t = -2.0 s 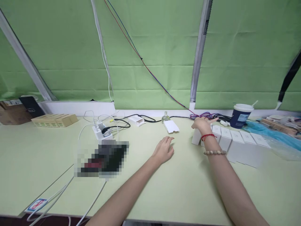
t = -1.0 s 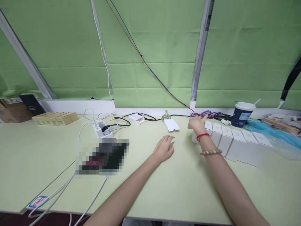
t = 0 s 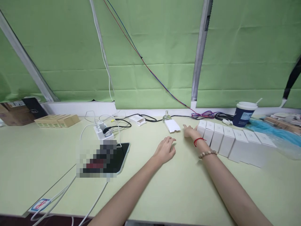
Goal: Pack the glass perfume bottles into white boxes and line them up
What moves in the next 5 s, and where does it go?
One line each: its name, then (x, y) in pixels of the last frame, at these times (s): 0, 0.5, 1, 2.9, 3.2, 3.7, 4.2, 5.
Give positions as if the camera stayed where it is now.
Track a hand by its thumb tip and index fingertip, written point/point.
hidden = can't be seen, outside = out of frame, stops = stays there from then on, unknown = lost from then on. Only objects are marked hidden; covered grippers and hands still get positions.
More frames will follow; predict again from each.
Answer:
plain white folding cardboard liner: (173, 126) (171, 126) (173, 124) (156, 132) (155, 131) (156, 131) (163, 133) (163, 132)
left hand: (173, 148)/(176, 142) (173, 148)/(177, 142) (171, 144)/(170, 133) (164, 134)/(152, 129) (164, 135)/(152, 130) (160, 136)/(150, 126) (161, 140)/(159, 128) (160, 140)/(157, 127)
right hand: (187, 136)/(183, 126) (177, 132)/(173, 123) (177, 119)/(176, 119) (163, 141)/(157, 139) (159, 144)/(154, 140) (165, 132)/(159, 132) (163, 135)/(159, 134) (162, 132)/(158, 132)

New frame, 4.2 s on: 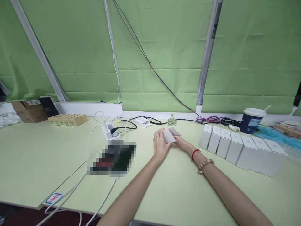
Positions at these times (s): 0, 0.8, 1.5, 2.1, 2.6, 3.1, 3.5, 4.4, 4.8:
left hand: (167, 142)/(165, 130) (166, 142)/(163, 129) (166, 141)/(161, 127) (166, 142)/(161, 128) (166, 142)/(161, 129) (166, 142)/(161, 129) (163, 142)/(159, 129) (164, 137)/(160, 127) (167, 140)/(169, 128)
right hand: (169, 137)/(165, 136) (168, 134)/(163, 134) (168, 135)/(164, 133) (168, 134)/(164, 133) (168, 135)/(164, 133) (169, 134)/(165, 134) (169, 132)/(165, 133) (160, 135)/(166, 132) (170, 129)/(170, 130)

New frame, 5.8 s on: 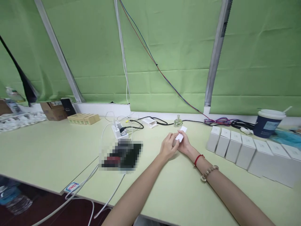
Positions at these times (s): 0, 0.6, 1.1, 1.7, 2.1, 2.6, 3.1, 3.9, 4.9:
plain white folding cardboard liner: (181, 135) (178, 135) (177, 134) (177, 134) (177, 134) (175, 134) (174, 137) (173, 137) (171, 135)
left hand: (178, 141)/(179, 134) (178, 139)/(176, 132) (174, 138)/(173, 131) (170, 135)/(175, 131) (171, 135)/(176, 131) (176, 138)/(174, 131) unknown

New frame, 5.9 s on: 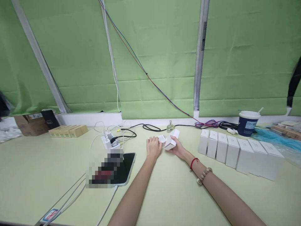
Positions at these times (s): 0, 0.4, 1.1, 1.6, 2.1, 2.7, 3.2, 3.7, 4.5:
plain white folding cardboard liner: (171, 140) (172, 138) (171, 140) (173, 139) (169, 140) (169, 128) (178, 120) (174, 126) (172, 126)
white perfume box with green picture: (160, 139) (160, 140) (160, 142) (159, 146) (160, 148) (169, 144) stops
left hand: (159, 141)/(158, 139) (162, 144)/(156, 139) (159, 141)/(157, 138) (149, 139)/(153, 138) (157, 140)/(157, 142) (166, 141)/(161, 132) (170, 145)/(167, 134) (172, 146)/(167, 134) (173, 146)/(169, 139)
right hand: (171, 136)/(167, 140) (170, 137)/(168, 138) (167, 141)/(168, 138) (170, 139)/(170, 137) (166, 151)/(170, 134) (171, 138)/(173, 122) (175, 119)/(174, 121) (169, 130)/(177, 121) (167, 135)/(176, 124)

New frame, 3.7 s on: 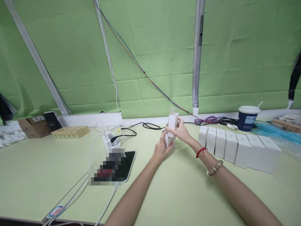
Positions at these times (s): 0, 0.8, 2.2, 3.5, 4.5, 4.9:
plain white folding cardboard liner: (173, 124) (171, 124) (164, 129) hidden hidden hidden
white perfume box with green picture: (169, 140) (168, 141) (167, 143) (165, 137) (159, 136) (160, 138)
left hand: (171, 143)/(165, 132) (172, 144)/(168, 137) (158, 136)/(160, 132) (168, 140)/(165, 137) (158, 133)/(162, 134) (156, 133)/(163, 134)
right hand: (167, 128)/(176, 119) (165, 133)/(174, 122) (168, 133)/(167, 131) (169, 149)/(167, 139) (162, 150)/(163, 136) (163, 146)/(166, 135)

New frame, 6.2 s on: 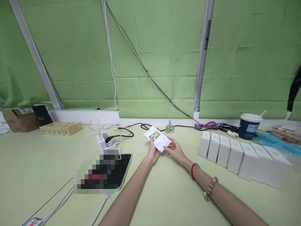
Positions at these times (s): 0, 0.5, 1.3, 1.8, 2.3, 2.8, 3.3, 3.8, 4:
left hand: (152, 137)/(162, 137) (157, 137)/(162, 137) (155, 138)/(165, 140) (156, 137)/(164, 138) (157, 137)/(165, 140) (166, 140)/(163, 138) (163, 140)/(163, 138) stops
right hand: (164, 147)/(166, 138) (165, 146)/(166, 137) (164, 151)/(166, 136) (164, 151)/(167, 136) (167, 146)/(168, 136) (168, 143)/(170, 135) stops

